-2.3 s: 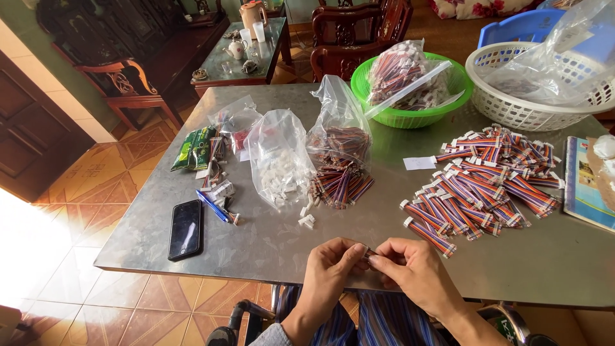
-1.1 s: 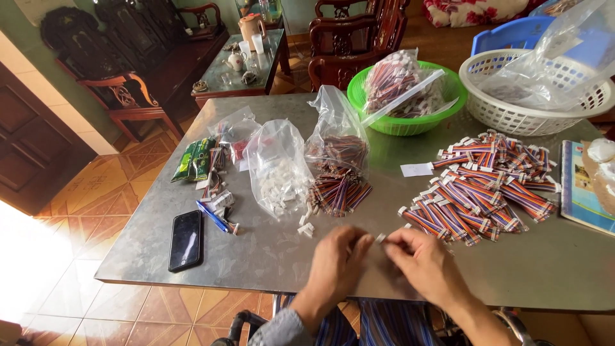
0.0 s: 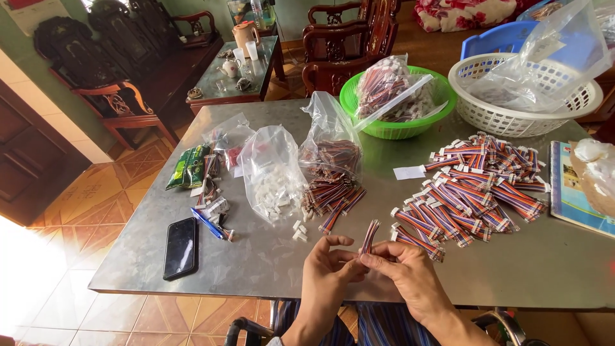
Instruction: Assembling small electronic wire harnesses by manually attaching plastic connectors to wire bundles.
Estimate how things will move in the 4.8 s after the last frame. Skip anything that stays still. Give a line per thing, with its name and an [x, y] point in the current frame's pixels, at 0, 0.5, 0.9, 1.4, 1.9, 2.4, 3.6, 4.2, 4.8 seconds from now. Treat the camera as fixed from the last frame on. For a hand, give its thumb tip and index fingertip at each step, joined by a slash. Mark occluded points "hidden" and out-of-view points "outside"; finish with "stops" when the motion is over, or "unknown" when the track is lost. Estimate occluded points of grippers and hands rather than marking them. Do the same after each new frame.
striped wire bundle: [369, 238] [369, 265] [364, 292] [355, 271] [379, 258] [379, 258] [373, 263] [377, 272] [376, 268]
left hand: [365, 257]/[353, 245] [371, 285]/[358, 262] [361, 265]/[355, 271] [352, 256]/[350, 272] [302, 237]/[302, 242] [314, 245]/[311, 248] [353, 253]/[359, 247] [356, 270]/[361, 257] [354, 267]/[362, 262]
right hand: [361, 260]/[361, 260] [364, 257]/[364, 255] [354, 277]/[352, 283] [354, 269]/[346, 271] [373, 255]/[371, 265] [372, 255]/[372, 267] [370, 263]/[369, 273] [371, 270]/[374, 281] [369, 271]/[368, 278]

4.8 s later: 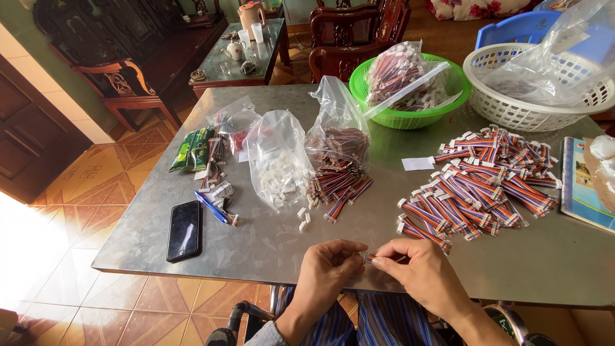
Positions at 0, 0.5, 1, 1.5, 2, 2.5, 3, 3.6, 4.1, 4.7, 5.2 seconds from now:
striped wire bundle: [382, 259] [382, 258] [383, 258] [378, 257] [373, 257] [374, 254] [414, 223] [408, 232] stops
striped wire bundle: [336, 208] [336, 208] [336, 208] [336, 208] [336, 208] [336, 208] [341, 199] [374, 222] [372, 258] [373, 283] [365, 260]
small white plastic connector: [364, 257] [366, 255] [366, 253] [365, 251] [377, 237] [387, 225] [397, 214] [391, 220] stops
left hand: [360, 256]/[368, 252] [360, 254]/[369, 251] [363, 254]/[370, 249] [361, 246]/[366, 259] [367, 251]/[369, 261] [363, 245]/[362, 259] [329, 216]/[333, 210] [372, 242]/[363, 224] [370, 278]/[362, 243] [367, 257]/[361, 262] [361, 247]/[356, 256]
right hand: [374, 261]/[374, 268] [373, 260]/[373, 269] [371, 261]/[375, 272] [367, 260]/[374, 272] [370, 257]/[368, 268] [365, 258]/[367, 273] [402, 223]/[408, 225] [367, 240]/[365, 246] [368, 249]/[366, 248] [358, 264]/[368, 279] [360, 257]/[358, 270]

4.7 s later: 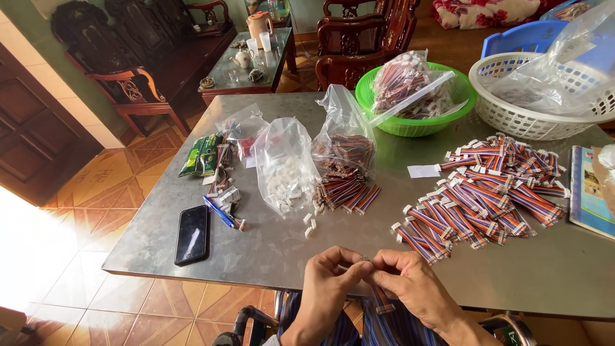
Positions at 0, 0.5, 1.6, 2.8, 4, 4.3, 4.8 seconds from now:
striped wire bundle: [378, 289] [370, 267] [380, 257] [383, 257] stops
left hand: [372, 263]/[365, 268] [365, 254]/[360, 262] [363, 251]/[362, 246] [358, 247]/[365, 246] [364, 258]/[370, 248] stops
right hand: [363, 270]/[373, 285] [364, 263]/[363, 276] [373, 254]/[370, 263] [374, 257]/[376, 265] [381, 260]/[386, 275] [377, 261]/[380, 271] [377, 261]/[377, 270]

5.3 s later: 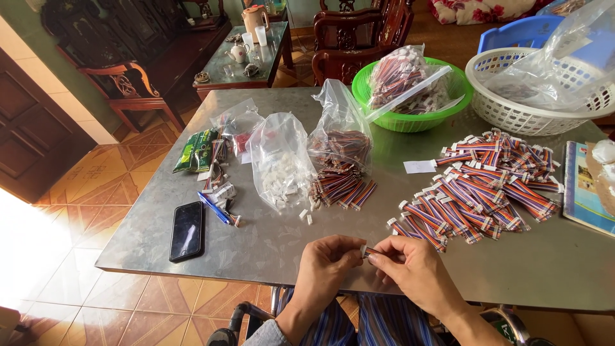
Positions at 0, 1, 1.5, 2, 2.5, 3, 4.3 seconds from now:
striped wire bundle: [381, 255] [369, 257] [369, 253] [398, 233] [417, 228] hidden [413, 235]
striped wire bundle: [364, 195] [364, 195] [364, 195] [364, 195] [368, 188] [382, 208] [370, 279]
small white plastic connector: [363, 251] hidden hidden [383, 227] [400, 223] hidden [395, 225]
left hand: [360, 253]/[367, 245] [363, 251]/[363, 262] [359, 243]/[359, 258] [365, 220]/[355, 204] [351, 202]/[354, 203] [374, 230]/[375, 235] [365, 253]/[363, 258]
right hand: [370, 257]/[371, 266] [365, 257]/[363, 267] [362, 258]/[371, 274] [383, 231]/[391, 235] [404, 233]/[411, 229] [379, 231]/[375, 225] [359, 262]/[357, 270]

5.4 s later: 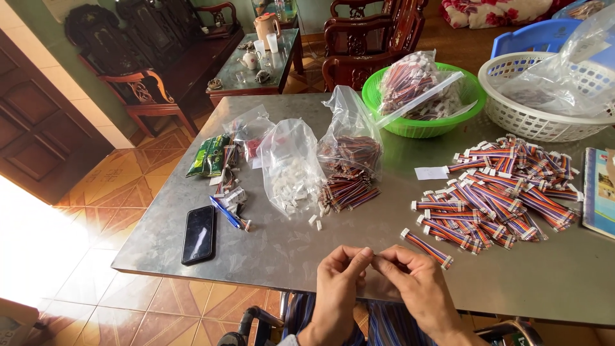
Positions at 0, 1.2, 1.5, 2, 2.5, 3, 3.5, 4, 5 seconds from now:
striped wire bundle: [373, 263] [389, 254] [390, 256] [388, 258] [391, 265] [390, 266] [389, 265] [390, 265] [376, 264]
left hand: [370, 251]/[368, 259] [365, 257]/[369, 249] [367, 251]/[371, 244] [368, 248]/[373, 244] [370, 257]/[375, 251] [367, 260]/[374, 255] [371, 261]/[376, 256] [370, 258]/[376, 255] [370, 257]/[371, 267]
right hand: [374, 260]/[369, 269] [384, 251]/[380, 259] [385, 253]/[379, 263] [382, 258]/[379, 269] [384, 263]/[389, 282] [380, 264]/[382, 282] [380, 262]/[384, 279] [378, 269]/[379, 280] [372, 263]/[370, 273]

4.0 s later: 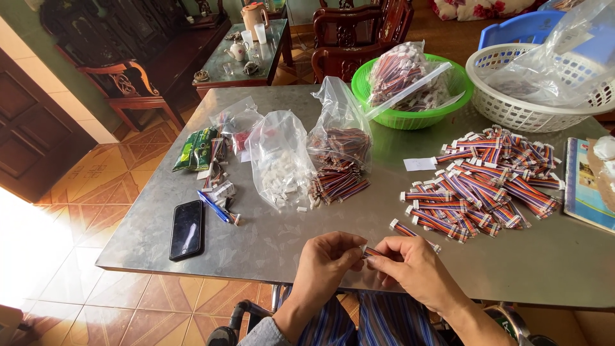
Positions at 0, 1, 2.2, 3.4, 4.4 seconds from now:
striped wire bundle: [381, 255] [367, 254] [418, 227] hidden [421, 235]
striped wire bundle: hidden hidden hidden [346, 207] [368, 239]
small white plastic connector: [364, 250] hidden [402, 216] hidden [404, 216]
left hand: [361, 248]/[367, 245] [360, 247]/[362, 257] [347, 204]/[342, 201] [344, 224]/[343, 205] [360, 259]/[350, 224]
right hand: [368, 259]/[369, 270] [363, 253]/[361, 263] [407, 230]/[417, 230] [386, 231]/[391, 234] [360, 246]/[366, 254]

